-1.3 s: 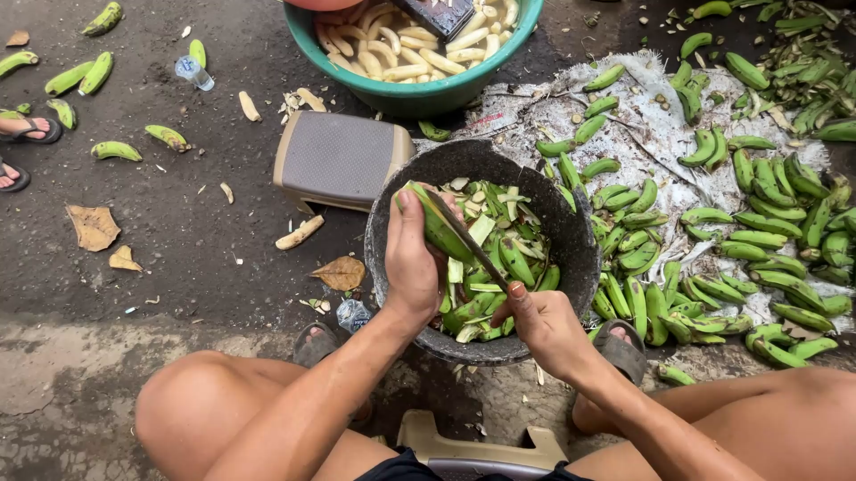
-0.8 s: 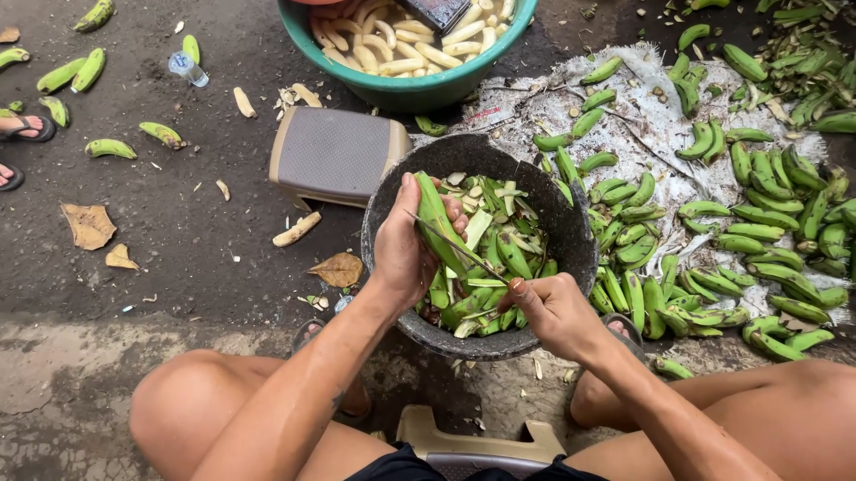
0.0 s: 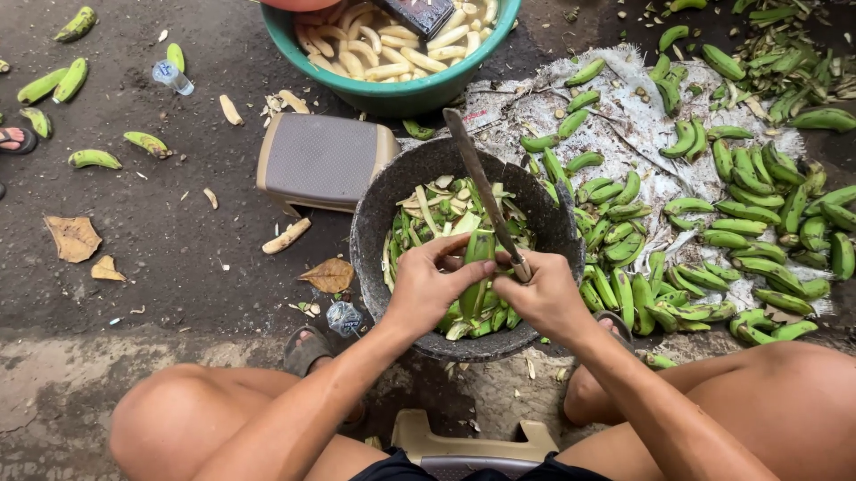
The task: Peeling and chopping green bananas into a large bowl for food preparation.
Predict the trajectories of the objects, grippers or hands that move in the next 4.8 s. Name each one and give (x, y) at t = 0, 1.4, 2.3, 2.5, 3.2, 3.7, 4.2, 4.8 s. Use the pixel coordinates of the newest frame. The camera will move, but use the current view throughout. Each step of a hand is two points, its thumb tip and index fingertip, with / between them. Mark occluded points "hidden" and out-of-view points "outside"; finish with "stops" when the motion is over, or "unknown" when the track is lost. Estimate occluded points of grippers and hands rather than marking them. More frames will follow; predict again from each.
cleaver knife: (487, 198) (522, 192) (476, 267) (479, 259) (478, 248) (523, 195) (479, 205) (472, 204)
green banana: (476, 265) (438, 246) (411, 229) (409, 223) (407, 218) (448, 245) (476, 266) (474, 264)
left hand: (495, 270)/(477, 241) (459, 240)/(458, 228) (437, 230)/(419, 205) (434, 227)/(423, 202) (424, 216)/(417, 186) (464, 237)/(442, 210) (493, 273)/(476, 237) (472, 267)/(464, 238)
right hand: (489, 286)/(480, 271) (538, 260)/(496, 273) (512, 301)/(485, 350) (515, 292)/(495, 338) (524, 267)/(508, 312) (497, 283)/(492, 274) (490, 277)/(484, 281) (483, 274)/(497, 287)

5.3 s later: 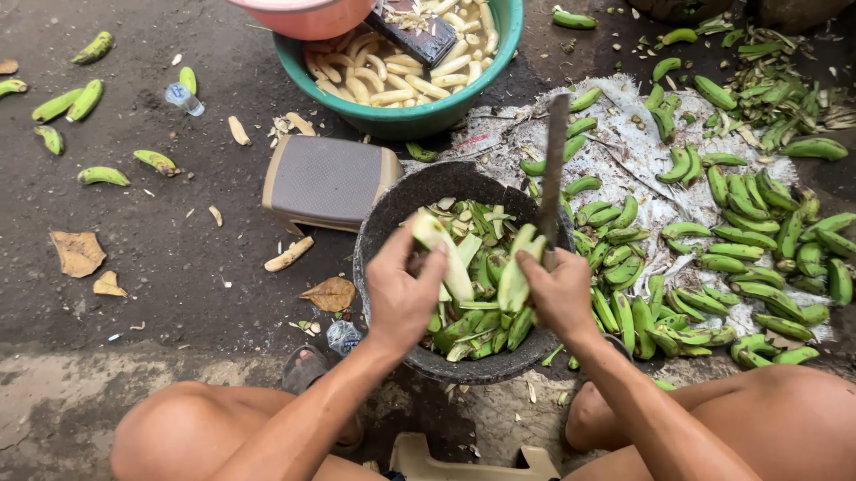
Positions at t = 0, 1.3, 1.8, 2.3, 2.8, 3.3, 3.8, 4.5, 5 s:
cleaver knife: (552, 180) (499, 208) (516, 194) (452, 266) (481, 233) (540, 207) (537, 206) (484, 268) (469, 285)
green banana: (443, 255) (443, 269) (468, 320) (447, 302) (431, 265) (473, 297) (481, 290) (413, 246) (405, 239)
left hand: (438, 250)/(435, 223) (427, 248)/(422, 228) (463, 270)/(488, 295) (450, 282)/(456, 258) (453, 264)/(434, 249) (486, 300)/(477, 279) (487, 289)/(460, 265) (430, 260)/(427, 229) (427, 249)/(418, 226)
right hand: (513, 257)/(518, 283) (502, 255)/(492, 303) (504, 290)/(489, 281) (492, 296)/(533, 317) (514, 277)/(489, 306) (507, 294)/(497, 288) (501, 300)/(502, 271) (528, 312)/(476, 338) (513, 321)/(479, 375)

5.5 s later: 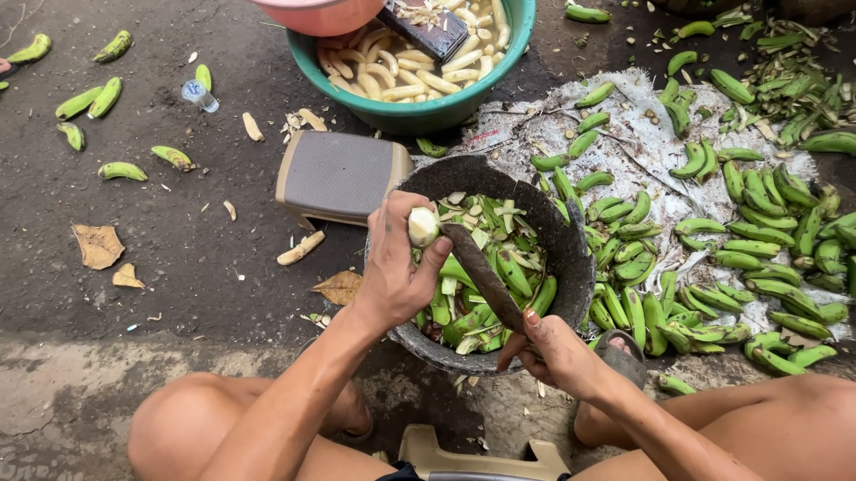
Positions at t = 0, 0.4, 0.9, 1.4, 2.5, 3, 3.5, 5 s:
cleaver knife: (486, 278) (472, 272) (477, 262) (469, 252) (472, 252) (531, 197) (491, 205) (589, 161)
green banana: (423, 228) (418, 230) (424, 216) (439, 243) (446, 247) (466, 255) (484, 275) (450, 271)
left hand: (443, 237)/(431, 213) (423, 233)/(438, 220) (428, 216)/(446, 212) (402, 208)/(433, 217) (404, 214)/(441, 221) (475, 229)/(469, 221) (500, 273)/(480, 239) (438, 242)/(451, 235)
right hand: (527, 313)/(497, 373) (511, 307)/(486, 357) (518, 297)/(497, 343) (508, 290)/(485, 337) (512, 296)/(487, 333) (496, 288)/(498, 280) (495, 293)/(491, 281) (544, 249)/(551, 264)

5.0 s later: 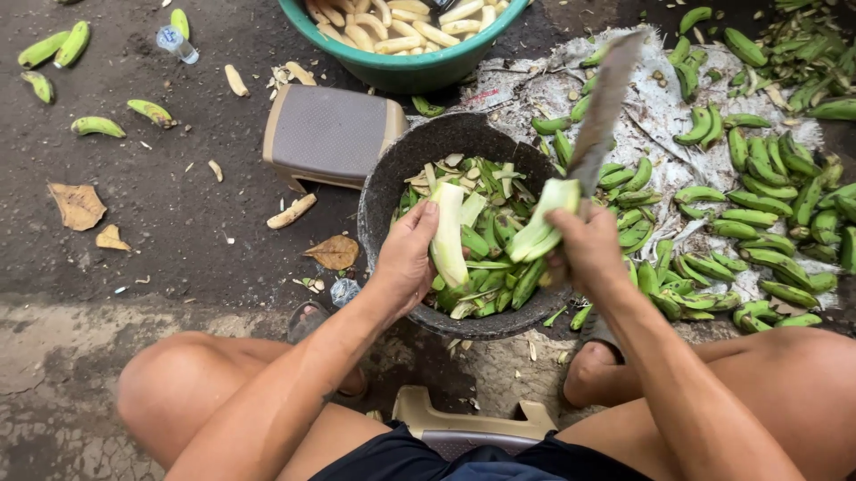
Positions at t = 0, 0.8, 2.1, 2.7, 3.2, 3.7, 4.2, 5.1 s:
cleaver knife: (599, 120) (424, 275) (446, 275) (462, 235) (473, 230) (477, 236) (425, 295) (457, 209)
green banana: (448, 237) (430, 211) (432, 212) (432, 225) (436, 235) (426, 207) (442, 228) (458, 255)
green banana peel: (543, 222) (467, 212) stops
left hand: (437, 205)/(450, 198) (395, 193)/(422, 196) (408, 177)/(437, 153) (419, 186)/(445, 183) (433, 196)/(465, 197) (418, 182)/(449, 190) (415, 196)/(456, 220) (438, 207)/(478, 243)
right hand: (546, 215)/(553, 230) (472, 304)/(509, 306) (491, 297)/(530, 297) (503, 265)/(535, 277) (512, 262)/(553, 285) (516, 270)/(547, 293) (477, 317)/(515, 310) (507, 244)/(543, 293)

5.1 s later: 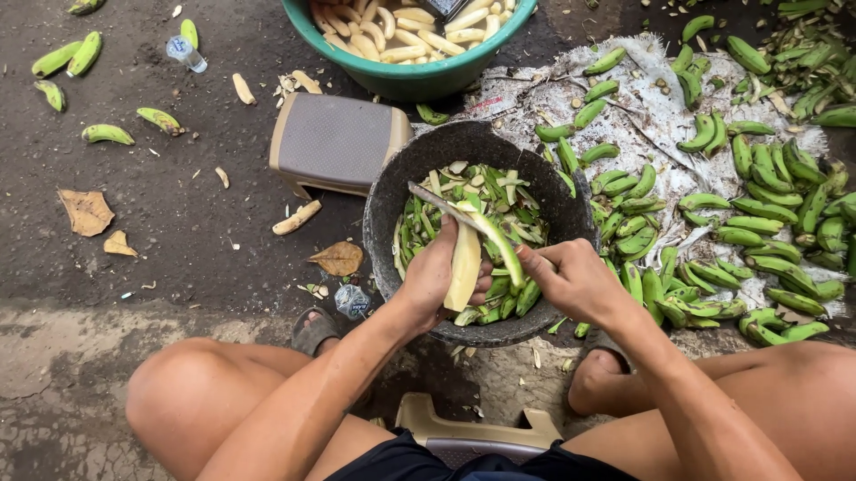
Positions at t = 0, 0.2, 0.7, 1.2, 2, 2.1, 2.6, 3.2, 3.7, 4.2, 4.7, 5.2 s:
cleaver knife: (461, 216) (491, 226) (552, 164) (573, 146) (564, 149) (565, 147) (550, 163) (469, 261) (454, 280) (491, 221) (511, 215) (469, 272)
green banana: (463, 262) (464, 263) (468, 280) hidden hidden hidden hidden hidden hidden hidden hidden hidden
green banana: hidden hidden hidden hidden hidden (443, 286) (502, 241) (470, 281) (483, 263) (474, 264) (479, 261) (466, 289)
left hand: (443, 214)/(482, 250) (455, 215)/(488, 260) (454, 242)/(479, 265) (469, 274)/(457, 263) (446, 266)/(444, 272) (442, 263)/(438, 270) (504, 239)/(488, 206) (508, 287)/(500, 290) (487, 307)/(490, 282) (488, 272)/(470, 251) (489, 272)/(465, 248) (507, 303)/(486, 306)
right hand: (511, 251)/(548, 300) (521, 240)/(527, 294) (584, 194)/(550, 249) (602, 191)/(557, 239) (592, 198)/(558, 237) (593, 199)/(557, 238) (551, 232)/(544, 282) (507, 297)/(545, 317) (501, 301)/(541, 319) (533, 258)/(513, 297) (551, 262)/(520, 287) (508, 302)/(542, 324)

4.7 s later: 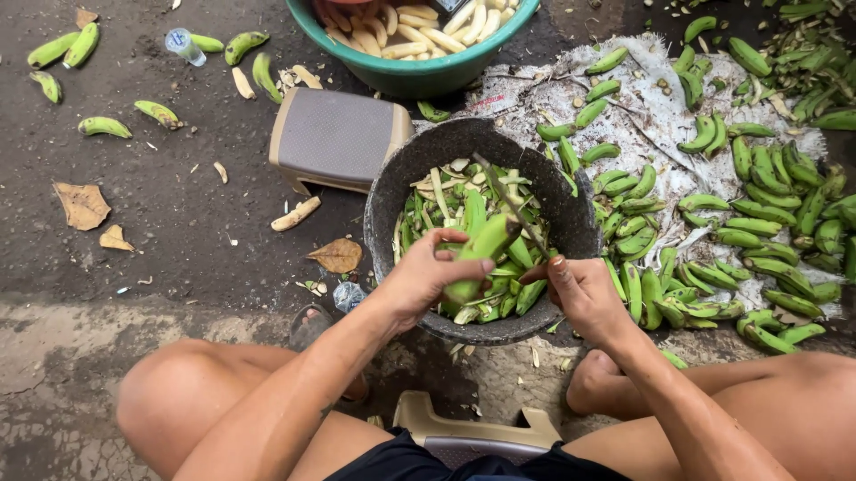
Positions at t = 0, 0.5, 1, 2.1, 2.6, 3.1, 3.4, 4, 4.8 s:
cleaver knife: (514, 211) (471, 267) (472, 274) (504, 246) (491, 266) (484, 265) (474, 248) stops
green banana: (481, 257) (468, 285) (478, 262) (440, 235) (419, 220) (422, 228) (428, 224) (436, 225) (432, 215)
left hand: (492, 267)/(467, 244) (510, 299)/(488, 302) (470, 329)/(476, 315) (428, 207)/(443, 206) (449, 226)/(433, 199) (448, 234)/(444, 212) (422, 206)/(439, 201) (397, 180)/(432, 193) (400, 171)/(442, 171)
right hand: (554, 258)/(522, 283) (511, 298)/(544, 320) (512, 296)/(543, 313) (547, 280)/(503, 330) (533, 303)/(502, 354) (519, 295)/(496, 349) (515, 285)/(500, 327) (513, 277)/(495, 320) (517, 282)/(486, 333)

